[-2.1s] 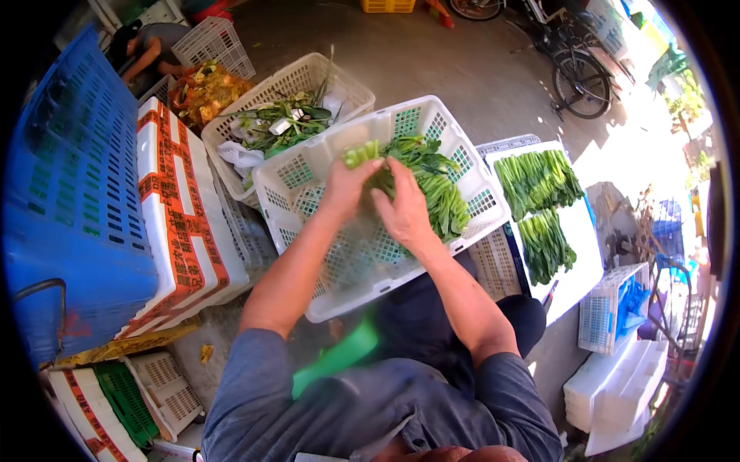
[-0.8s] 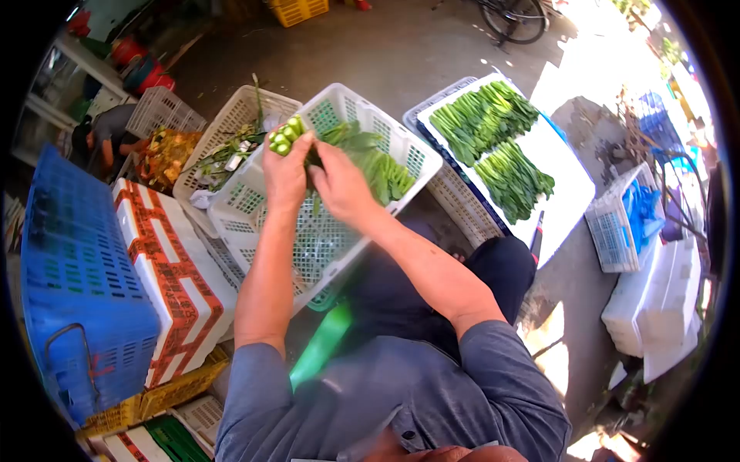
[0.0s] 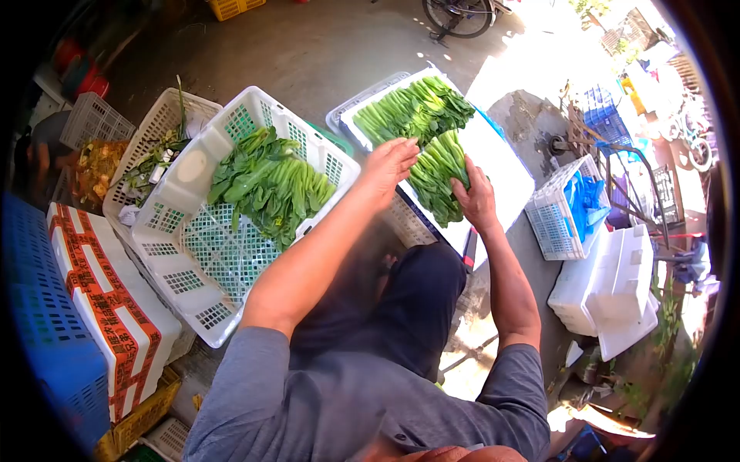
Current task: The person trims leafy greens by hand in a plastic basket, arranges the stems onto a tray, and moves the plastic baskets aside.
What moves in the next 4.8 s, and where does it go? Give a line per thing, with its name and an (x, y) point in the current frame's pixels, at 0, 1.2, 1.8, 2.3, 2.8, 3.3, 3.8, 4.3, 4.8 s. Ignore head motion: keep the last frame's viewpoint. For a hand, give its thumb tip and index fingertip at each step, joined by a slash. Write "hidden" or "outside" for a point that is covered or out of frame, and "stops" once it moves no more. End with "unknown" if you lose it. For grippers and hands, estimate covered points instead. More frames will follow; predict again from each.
bunch of leafy green stems: (445, 167) (439, 172) (433, 177) hidden hidden hidden hidden hidden hidden
bunch of leafy green stems: hidden hidden hidden hidden hidden hidden hidden (230, 179) (199, 176)
loose green leaves: hidden hidden hidden hidden hidden (256, 183) (274, 173) (279, 169) (298, 149)
left hand: (410, 141)/(412, 142) (274, 170)/(277, 165) (241, 206)/(234, 197) (202, 201)/(195, 195) (192, 192)/(186, 185) (205, 194)/(206, 188) (217, 193)/(220, 191) (210, 185)/(213, 186) (165, 181)/(170, 182)
right hand: (454, 181)/(468, 155) (435, 176)/(447, 161) (415, 171)/(425, 151) (262, 169)/(261, 145) (266, 167)/(272, 150) (270, 180)/(273, 163) (273, 169)/(277, 171) (286, 173)/(295, 162) (308, 156)/(319, 145)

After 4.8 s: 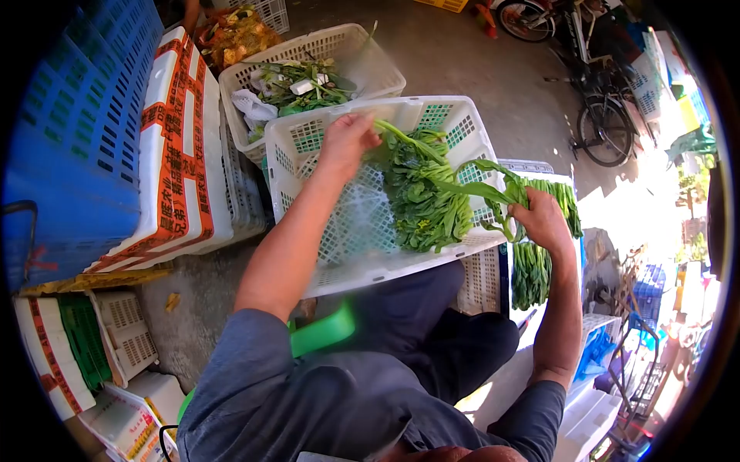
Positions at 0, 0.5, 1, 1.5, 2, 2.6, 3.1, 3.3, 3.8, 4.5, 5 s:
bunch of leafy green stems: (407, 141) (403, 167) (416, 173) (409, 164) (412, 167) (418, 166) (390, 151) (386, 146) (389, 146) (392, 142) (403, 144)
loose green leaves: (499, 191) (499, 157) (465, 139) (464, 162) (483, 108) (364, 77) stops
left hand: (369, 114)/(370, 119) (381, 116)/(385, 123) (419, 150)/(429, 147) (415, 140)/(419, 141) (419, 153)/(422, 159) (426, 162)/(430, 166) (398, 131)/(395, 132) (394, 127)/(391, 128) (395, 128)/(392, 128) (397, 130)/(394, 128) (406, 135)/(408, 129)
right hand: (515, 208)/(520, 203) (505, 174)/(497, 171) (465, 149)/(456, 143) (456, 178)/(458, 168) (476, 115)/(482, 108) (433, 149)/(430, 150) (448, 144)/(446, 142) (436, 134)/(438, 129) (438, 123)/(439, 126) (421, 114)/(422, 114) (409, 142)/(408, 133)

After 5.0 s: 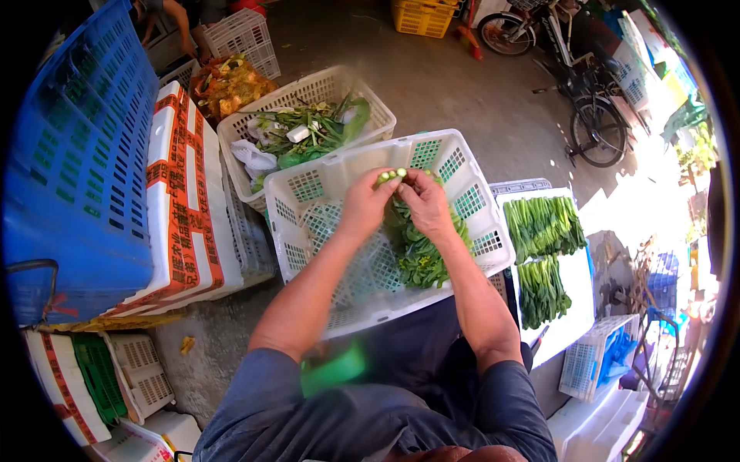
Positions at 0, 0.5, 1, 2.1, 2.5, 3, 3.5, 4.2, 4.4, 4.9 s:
bunch of leafy green stems: (394, 188) (397, 195) (378, 189) (356, 186) (361, 182) (364, 183) (404, 203) (413, 205) (412, 204) (375, 187)
left hand: (395, 180)/(397, 173) (400, 186)/(400, 181) (375, 165)/(382, 164) (354, 155)/(354, 165) (361, 159)/(361, 167) (366, 160)/(365, 168) (411, 200)/(414, 193) (414, 201)/(419, 192) (415, 202)/(418, 194) (383, 177)/(384, 167)
right hand: (400, 186)/(398, 176) (402, 193)/(399, 187) (376, 212)/(391, 189) (436, 183)/(438, 181) (433, 187)/(432, 183) (431, 192)/(431, 190) (418, 207)/(419, 192) (430, 198)/(426, 185) (427, 193)/(422, 185) (434, 166)/(433, 160)

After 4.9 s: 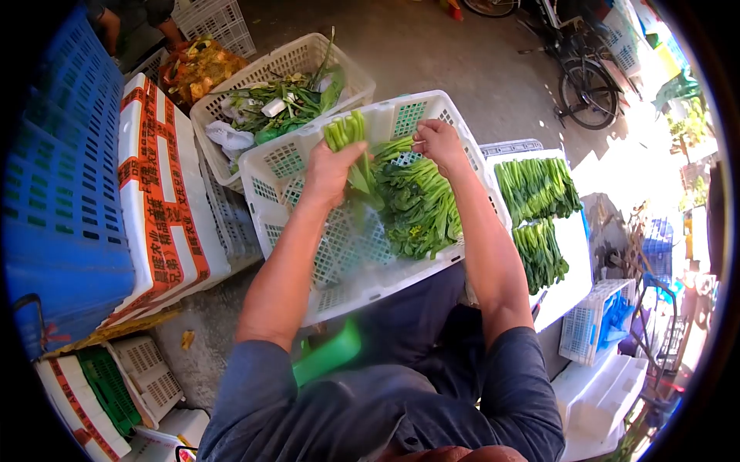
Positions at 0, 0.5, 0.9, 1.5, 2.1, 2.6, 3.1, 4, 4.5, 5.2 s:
bunch of leafy green stems: (355, 156) (338, 148) (337, 143) (387, 167) (393, 180) (399, 190) (404, 190) (402, 189) (342, 157) (341, 156)
left hand: (363, 145)/(363, 134) (343, 136)/(342, 128) (344, 137)/(340, 129) (388, 173)/(391, 162) (397, 179)/(402, 165) (405, 195)/(412, 172) (411, 187)/(415, 165) (414, 189)/(416, 166) (338, 131)/(335, 124) (344, 139)/(336, 128)
right hand: (419, 129)/(418, 123) (406, 148)/(405, 141) (409, 156)/(408, 144) (410, 169)/(409, 144) (419, 173)/(417, 152) (431, 172)/(427, 150) (431, 160)/(422, 148) (427, 157)/(420, 152) (425, 139)/(420, 133) (395, 155)/(392, 147)

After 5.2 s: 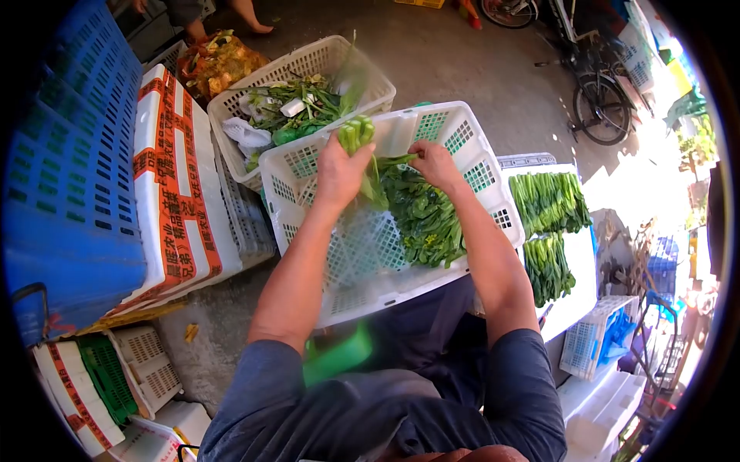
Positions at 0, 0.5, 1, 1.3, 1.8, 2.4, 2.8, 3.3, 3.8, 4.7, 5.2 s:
bunch of leafy green stems: (364, 162) (407, 182) (389, 165) (392, 168) (456, 191) (597, 262) (564, 258) stops
left hand: (369, 145)/(361, 134) (416, 175)/(414, 152) (396, 154)/(394, 138) (389, 153)/(390, 136) (403, 167)/(417, 147) (404, 176)/(401, 166) (385, 173)/(382, 166) (396, 180)/(390, 173) (448, 189)/(431, 175) (439, 183)/(431, 180) (429, 133)/(409, 100)
right hand: (415, 163)/(412, 155) (428, 155)/(432, 141) (391, 176)/(407, 146) (383, 201)/(420, 146) (450, 202)/(452, 161) (593, 269)/(604, 251) (566, 255)/(575, 245) (564, 252)/(573, 244) (562, 269)/(574, 258) (547, 291)/(556, 282) (540, 292)/(548, 284)

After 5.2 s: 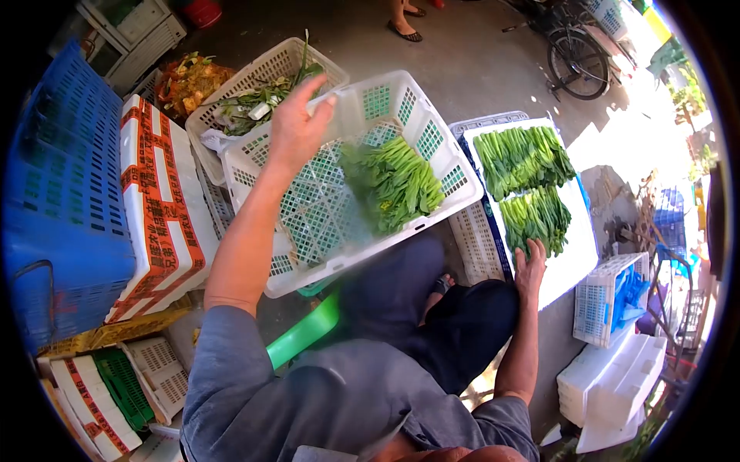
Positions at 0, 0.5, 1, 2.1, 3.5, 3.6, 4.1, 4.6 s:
large bunch of leafy greens: (393, 182) (393, 182) (393, 182) (397, 195) (394, 194) (393, 194) (378, 185) (356, 158)
left hand: (333, 99)/(316, 77) (416, 204)/(396, 158) (401, 168)/(374, 130) (398, 182)/(370, 165) (386, 177)/(376, 169) (384, 175)/(376, 170) (361, 166)/(359, 159) (336, 154)/(323, 127)
right hand: (521, 251)/(530, 241) (518, 256)/(529, 247) (507, 245)/(516, 233) (403, 182)/(413, 189) (400, 183)/(398, 189) (397, 180)/(395, 184) (384, 170)/(391, 175) (368, 167)/(412, 128)

